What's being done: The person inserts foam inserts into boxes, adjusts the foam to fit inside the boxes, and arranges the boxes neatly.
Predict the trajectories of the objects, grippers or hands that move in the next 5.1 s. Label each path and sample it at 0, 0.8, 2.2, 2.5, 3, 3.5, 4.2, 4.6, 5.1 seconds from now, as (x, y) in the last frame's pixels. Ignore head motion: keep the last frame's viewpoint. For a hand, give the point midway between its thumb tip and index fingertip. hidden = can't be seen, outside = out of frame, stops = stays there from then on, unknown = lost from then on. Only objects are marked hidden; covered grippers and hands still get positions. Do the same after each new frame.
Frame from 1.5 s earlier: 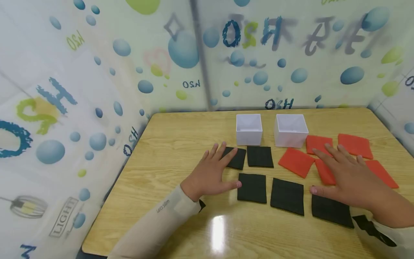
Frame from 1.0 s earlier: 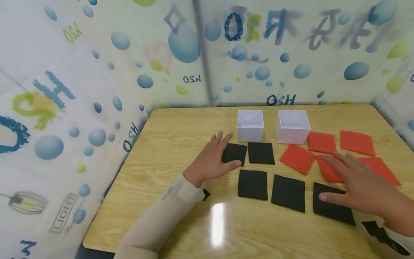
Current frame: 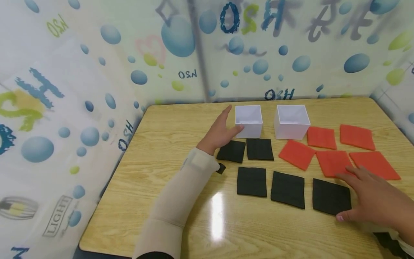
black foam square: (331, 197) (331, 197) (335, 193) (328, 184) (310, 162) (294, 146) (267, 126) (257, 117) (252, 115)
right hand: (332, 198) (339, 207) (339, 197) (332, 187) (314, 164) (299, 146) (272, 125) (262, 116) (256, 115)

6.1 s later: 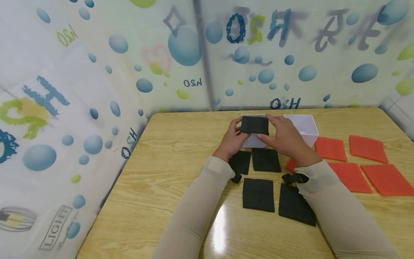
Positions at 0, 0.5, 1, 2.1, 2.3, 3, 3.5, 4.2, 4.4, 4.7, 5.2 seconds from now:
right hand: (258, 126) (259, 126) (259, 127) (248, 137) stops

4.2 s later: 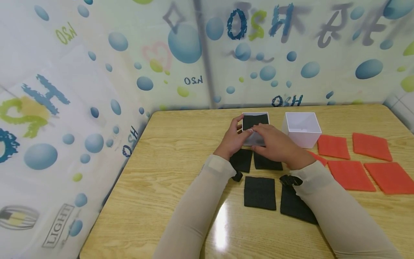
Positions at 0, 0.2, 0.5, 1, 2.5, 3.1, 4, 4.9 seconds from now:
black foam square: (297, 203) (297, 203) (297, 203) (297, 203) (297, 203) (297, 203) (297, 203) (299, 192)
right hand: (249, 138) (249, 138) (251, 137) (250, 138) (262, 139) (294, 180) (305, 207) (307, 195)

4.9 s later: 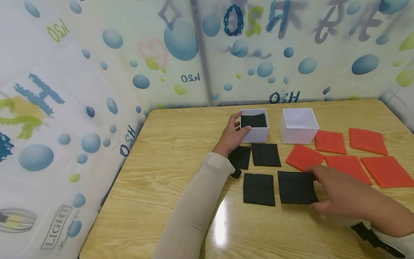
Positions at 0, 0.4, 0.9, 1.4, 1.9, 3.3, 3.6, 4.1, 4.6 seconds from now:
black foam square: (298, 188) (293, 177) (282, 154) (269, 139) (259, 123) (254, 118) stops
right hand: (305, 191) (300, 178) (288, 155) (276, 139) (265, 124) (258, 119) (249, 127) (246, 134) (246, 134)

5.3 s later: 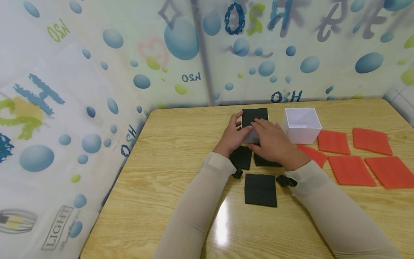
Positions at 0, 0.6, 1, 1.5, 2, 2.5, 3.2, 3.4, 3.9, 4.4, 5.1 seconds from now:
black foam square: (265, 160) (265, 160) (265, 160) (265, 160) (265, 160) (265, 160) (265, 160) (265, 160) (265, 154) (265, 151) (266, 133)
right hand: (248, 136) (248, 135) (248, 135) (248, 134) (250, 131) (265, 137) (269, 161) (269, 162) (268, 160) (270, 157) (266, 135)

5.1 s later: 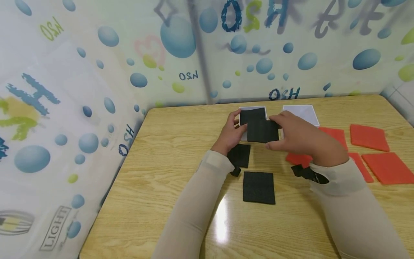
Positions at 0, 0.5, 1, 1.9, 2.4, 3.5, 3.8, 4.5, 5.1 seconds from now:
black foam square: (263, 132) (255, 120) (254, 119) stops
right hand: (264, 132) (258, 123) (256, 122) (256, 119) (256, 122) (248, 130) stops

